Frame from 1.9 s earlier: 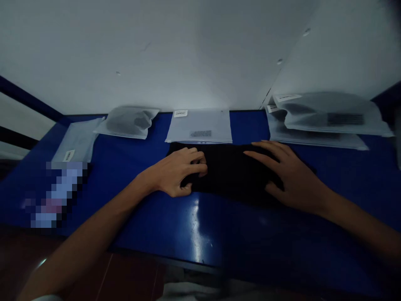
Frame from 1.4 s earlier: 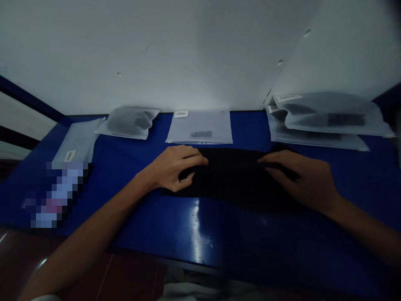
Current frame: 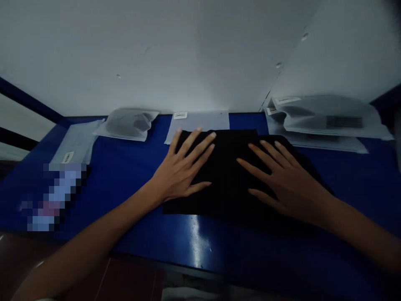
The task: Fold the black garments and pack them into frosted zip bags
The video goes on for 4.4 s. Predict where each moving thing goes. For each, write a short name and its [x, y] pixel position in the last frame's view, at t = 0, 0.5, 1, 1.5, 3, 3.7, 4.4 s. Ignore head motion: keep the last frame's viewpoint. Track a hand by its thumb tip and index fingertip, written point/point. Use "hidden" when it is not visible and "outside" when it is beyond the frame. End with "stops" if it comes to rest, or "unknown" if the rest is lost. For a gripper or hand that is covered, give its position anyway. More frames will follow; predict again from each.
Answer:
black garment: [235, 177] [236, 178] [233, 177] [234, 177] [234, 183] [241, 164] [238, 167]
left hand: [213, 185]/[220, 149] [211, 196]/[224, 164] [206, 198]/[219, 158] unknown
right hand: [250, 189]/[239, 161] [254, 186]/[243, 159] [252, 188]/[242, 158] [251, 187]/[243, 156] [276, 220]/[266, 219] [286, 151]/[283, 129] [277, 160]/[265, 144]

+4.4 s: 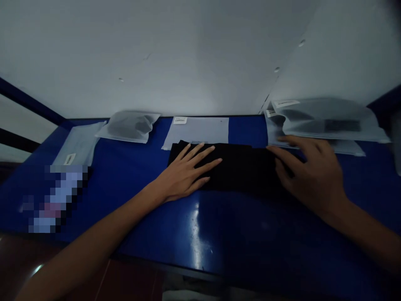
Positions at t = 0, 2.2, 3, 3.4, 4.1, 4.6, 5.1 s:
black garment: [238, 169] [264, 185] [243, 190] [240, 187] [240, 178] [238, 173] [240, 170]
left hand: [210, 180]/[222, 159] [222, 197]/[232, 153] [221, 202]/[233, 162] [214, 184]/[216, 177] [213, 184]/[217, 176] [214, 186]/[221, 172] [219, 186]/[226, 164]
right hand: [276, 163]/[265, 147] [293, 161]/[275, 132] [254, 230]/[248, 181] [246, 219]/[228, 198] [257, 180]/[257, 161] [257, 173]/[261, 151] [261, 175]/[282, 138]

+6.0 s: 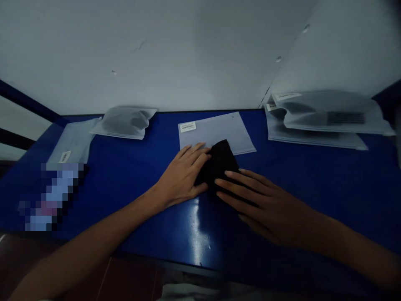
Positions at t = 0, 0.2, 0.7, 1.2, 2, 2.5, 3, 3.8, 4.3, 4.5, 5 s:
black garment: [221, 167] [223, 166] [238, 163] [238, 168] [231, 181] [227, 195] [227, 204] [229, 199] [234, 198] [240, 196] [244, 188]
frosted zip bag with barcode label: [214, 134] [214, 134] [213, 135] [213, 134] [213, 138] [234, 146] [233, 148] [237, 150] [239, 149] [237, 149] [233, 151]
left hand: [209, 182]/[213, 159] [216, 188]/[216, 158] [206, 169]/[221, 150] [205, 165]/[211, 153] [199, 160]/[206, 154] [208, 175]/[224, 165] [210, 174]/[221, 164] [210, 182]/[226, 168] [215, 176]/[224, 160] [216, 180]/[228, 162] [218, 186]/[240, 170]
right hand: [241, 214]/[219, 196] [238, 216]/[228, 191] [258, 178]/[254, 169] [263, 178]/[242, 168] [255, 191]/[240, 189] [249, 199]/[236, 197] [249, 205]/[234, 201] [253, 188]/[234, 179] [255, 184]/[244, 182] [258, 180]/[245, 177] [266, 169]/[249, 165]

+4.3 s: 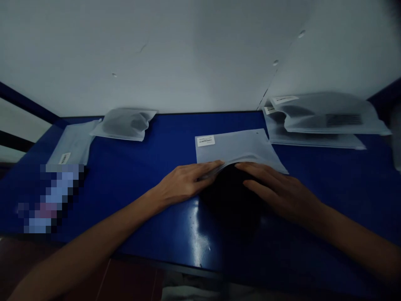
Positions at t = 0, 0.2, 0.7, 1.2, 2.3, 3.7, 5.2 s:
black garment: [233, 199] [239, 197] [243, 189] [241, 183] [239, 169] [235, 161] [231, 155]
left hand: [215, 177]/[224, 161] [215, 181]/[227, 164] [217, 188]/[239, 172] [215, 185]/[237, 167] [216, 180]/[226, 162] [219, 182]/[221, 177] [210, 184]/[203, 188]
right hand: [254, 186]/[243, 184] [257, 181]/[245, 179] [264, 170]/[248, 167] [258, 179]/[233, 173] [241, 194]/[226, 178] [248, 207]/[227, 197] [250, 179]/[246, 183]

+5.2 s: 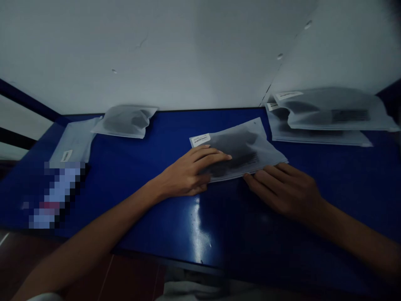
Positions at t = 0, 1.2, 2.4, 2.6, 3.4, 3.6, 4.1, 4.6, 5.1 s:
black garment: [233, 152] [224, 145] hidden hidden hidden hidden hidden hidden hidden
frosted zip bag with barcode label: [238, 151] [226, 145] hidden hidden [339, 98] stops
left hand: [212, 182]/[204, 185] [196, 168]/[187, 175] [215, 189]/[226, 162] unknown
right hand: [252, 176]/[248, 180] [265, 159]/[262, 157] unknown

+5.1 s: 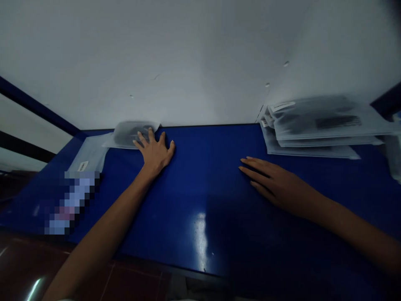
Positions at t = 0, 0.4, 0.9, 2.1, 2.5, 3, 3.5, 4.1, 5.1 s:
frosted zip bag with dark contents: [133, 135] [134, 135] [161, 141] [190, 140] [220, 155] [228, 154] stops
left hand: [174, 141]/[165, 132] [184, 147]/[175, 135] [218, 178]/[212, 152] [198, 161]/[195, 137] [211, 174]/[223, 154] [201, 171]/[203, 173] [211, 173]/[212, 173] [217, 176]/[211, 176] [207, 174]/[207, 178]
right hand: [254, 183]/[239, 169] [254, 184]/[238, 169] [254, 184]/[239, 169] [254, 184]/[239, 169] [253, 178]/[253, 164] [267, 167]/[264, 162] [248, 181]/[240, 178] [218, 183]/[217, 187] [229, 176]/[230, 181]

